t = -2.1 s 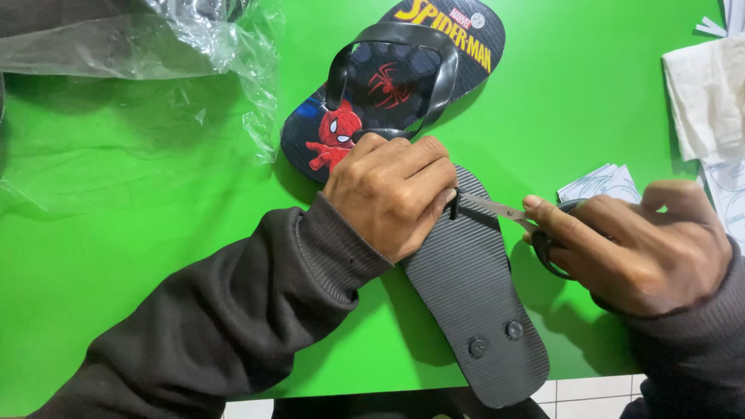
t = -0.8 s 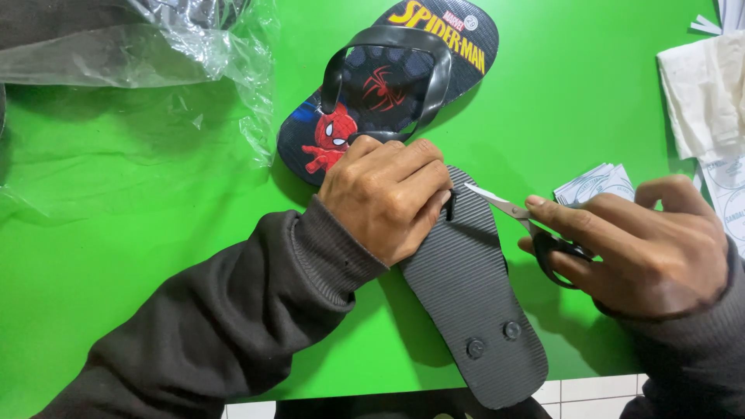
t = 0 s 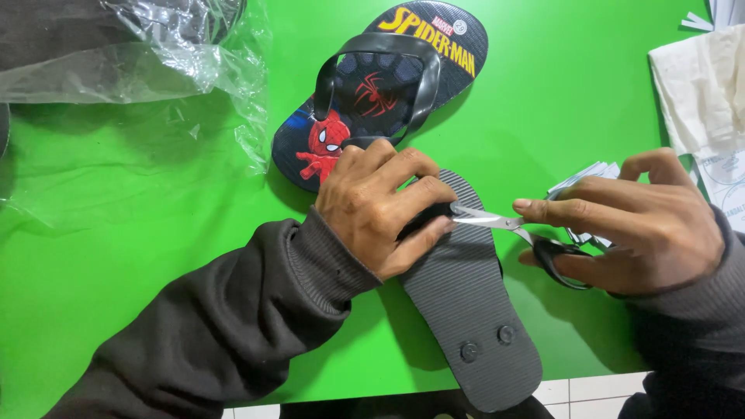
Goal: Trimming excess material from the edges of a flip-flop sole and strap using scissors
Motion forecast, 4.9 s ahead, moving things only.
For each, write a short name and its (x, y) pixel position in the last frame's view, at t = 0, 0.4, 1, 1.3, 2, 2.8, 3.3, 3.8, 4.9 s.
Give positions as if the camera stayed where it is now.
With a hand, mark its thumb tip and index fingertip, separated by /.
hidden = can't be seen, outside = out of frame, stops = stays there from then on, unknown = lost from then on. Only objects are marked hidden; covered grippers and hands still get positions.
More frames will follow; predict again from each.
black-handled scissors: (516, 225) (520, 205) (514, 215) (501, 246) stops
left hand: (453, 214)/(447, 195) (448, 219)/(446, 211) (447, 236)/(426, 244) (436, 238)/(421, 254) (435, 240)/(432, 255) (429, 238)/(426, 261) (424, 237)/(422, 260) stops
right hand: (542, 242)/(525, 208) (532, 228)/(529, 186) (524, 235)/(526, 195) (515, 280)/(511, 230) (510, 303)/(503, 242) (513, 302)/(505, 248) (509, 302)/(502, 247) (507, 299)/(507, 252) (504, 291)/(516, 247)

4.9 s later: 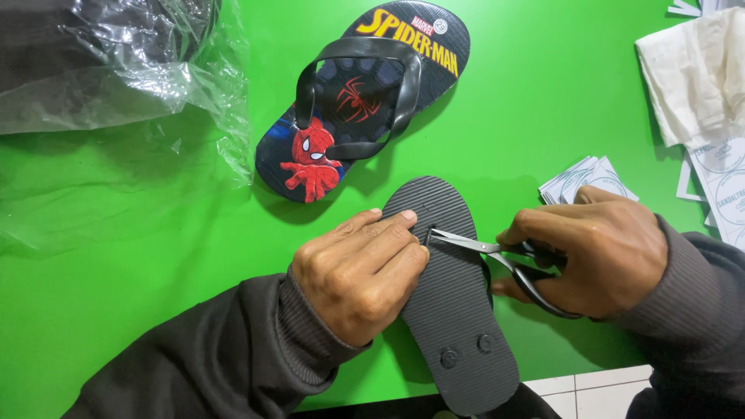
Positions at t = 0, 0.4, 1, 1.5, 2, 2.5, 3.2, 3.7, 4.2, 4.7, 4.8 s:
black Spider-Man flip-flop: (447, 296) (447, 297) (452, 300) (452, 293) (441, 266) (444, 243) (447, 233) (483, 296) (394, 237) stops
black-handled scissors: (491, 249) (487, 253) (506, 227) (523, 211) (516, 206) (526, 176) (548, 178) (561, 165) (536, 216) stops
left hand: (409, 242)/(410, 269) (407, 242)/(410, 270) (441, 247)/(442, 221) (418, 215)/(417, 209) (416, 209)/(410, 199) (458, 271)/(452, 194) (467, 377)/(490, 264) (510, 363)/(525, 339) (452, 255)/(462, 220) (383, 263)/(389, 211) (387, 265)/(387, 216)
right hand: (498, 290)/(509, 245) (494, 288)/(507, 256) (502, 271)/(514, 228) (503, 259)/(500, 216) (505, 271)/(503, 222) (498, 234)/(496, 186) (509, 249)/(517, 162) (528, 241)/(561, 150) (518, 260)/(529, 193) (512, 254)/(528, 193) (513, 253)/(527, 192)

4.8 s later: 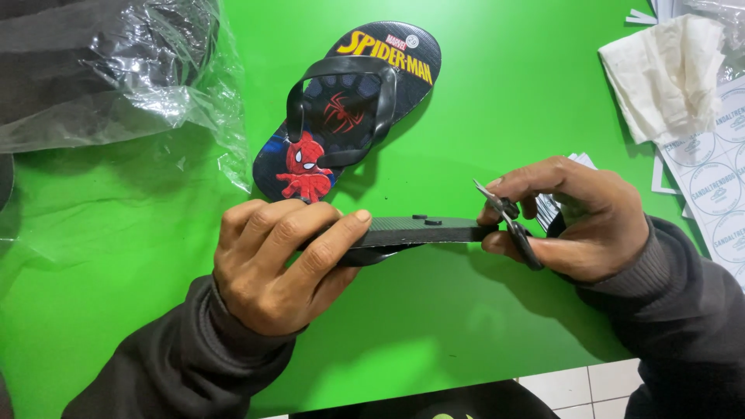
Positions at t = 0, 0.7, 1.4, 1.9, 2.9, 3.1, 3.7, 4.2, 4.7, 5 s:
black Spider-Man flip-flop: (375, 235) (360, 242) (351, 234) (355, 234) (355, 235) (354, 236) (353, 237) (355, 240) stops
black-handled scissors: (504, 213) (492, 205) (503, 224) (499, 228) (501, 231) (496, 234) (488, 229) (488, 234) (480, 237) (481, 236)
left hand: (362, 260)/(362, 217) (348, 236)/(343, 196) (355, 225)/(325, 188) (358, 229)/(325, 197) (360, 232)/(325, 196) (358, 231)/(324, 199) (359, 233)/(325, 200) (360, 235)/(326, 204) (362, 240)/(328, 207) (362, 241)/(328, 206)
right hand: (487, 249)/(494, 191) (489, 236)/(491, 187) (534, 238)/(513, 203) (532, 245)/(508, 208) (537, 243)/(511, 215) (532, 248)/(508, 217) (523, 245)/(500, 212) (522, 249)/(501, 216) (502, 255)/(489, 217) (509, 244)/(491, 216)

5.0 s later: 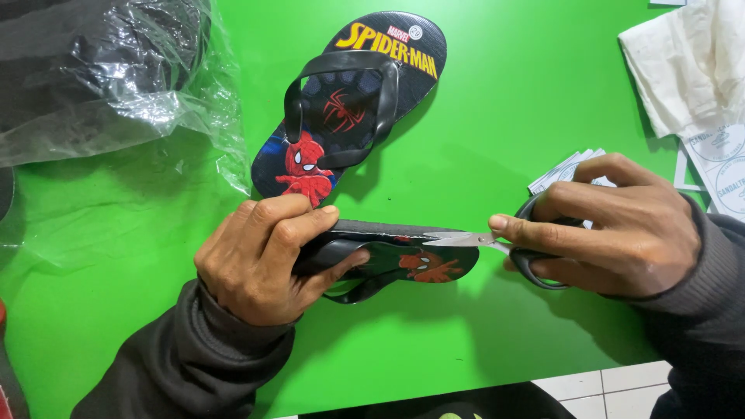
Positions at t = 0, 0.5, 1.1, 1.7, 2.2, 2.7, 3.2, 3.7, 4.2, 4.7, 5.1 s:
black-handled scissors: (490, 240) (491, 242) (492, 240) (484, 239) (478, 239) (475, 238) (476, 238) (478, 237) (472, 238) (470, 240) (465, 236)
right hand: (521, 248)/(501, 220) (521, 262)/(501, 221) (530, 251)/(503, 221) (517, 247)/(491, 219) (508, 255)/(485, 219) (509, 246)/(485, 213) (509, 247)/(486, 214) (511, 253)/(488, 220) (507, 255)/(481, 219) (502, 250)/(478, 222) (496, 257)/(473, 217)

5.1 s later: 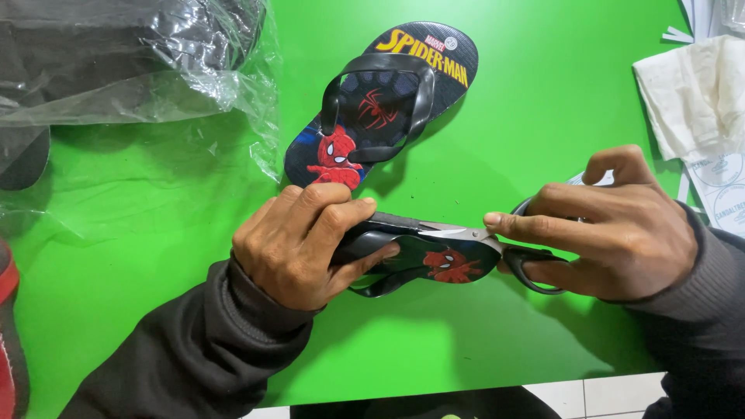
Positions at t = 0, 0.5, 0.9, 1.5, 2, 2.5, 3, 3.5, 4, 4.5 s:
black Spider-Man flip-flop: (387, 242) (388, 241) (387, 244) (390, 242) (424, 196) (425, 188) (408, 178) (405, 178) (400, 218) (387, 242)
black-handled scissors: (485, 235) (484, 236) (487, 234) (501, 220) (574, 152) (583, 142) (596, 150) (570, 163) (533, 188) (504, 227)
left hand: (397, 238)/(368, 203) (398, 238)/(370, 203) (400, 240)/(368, 204) (396, 266)/(334, 187) (328, 232)/(318, 140) (351, 247)/(306, 121) (334, 219)/(299, 106) (331, 219)/(298, 121) (336, 247)/(283, 181) (351, 238)/(294, 216)
right hand: (513, 257)/(496, 217) (518, 251)/(496, 220) (517, 254)/(496, 218) (501, 255)/(494, 205) (557, 196)/(562, 151) (565, 192)/(563, 147) (568, 210)/(564, 150) (557, 230)/(550, 162) (559, 246)/(506, 188) (500, 274)/(484, 215)

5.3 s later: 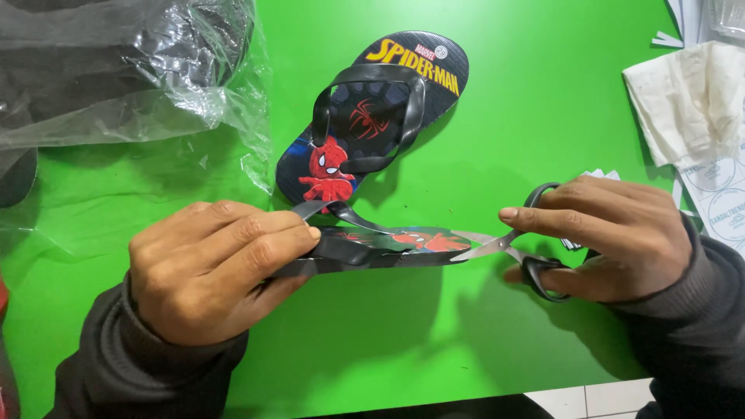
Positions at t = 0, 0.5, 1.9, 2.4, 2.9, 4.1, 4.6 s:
black Spider-Man flip-flop: (347, 248) (349, 254) (355, 250) (357, 253) (358, 259) stops
black-handled scissors: (505, 243) (495, 264) (499, 261) (498, 268) (493, 275) (496, 282) (488, 289)
left hand: (317, 257)/(313, 237) (331, 242)/(326, 224) (328, 253)/(328, 225) (334, 261)/(332, 230) (337, 272)/(336, 237) (324, 267)/(339, 246) (314, 260)/(340, 246)
right hand: (513, 267)/(509, 217) (523, 277)/(495, 237) (529, 268)/(499, 235) (528, 274)/(499, 240) (517, 281)/(496, 247) (515, 288)/(499, 257) (514, 297)/(491, 261)

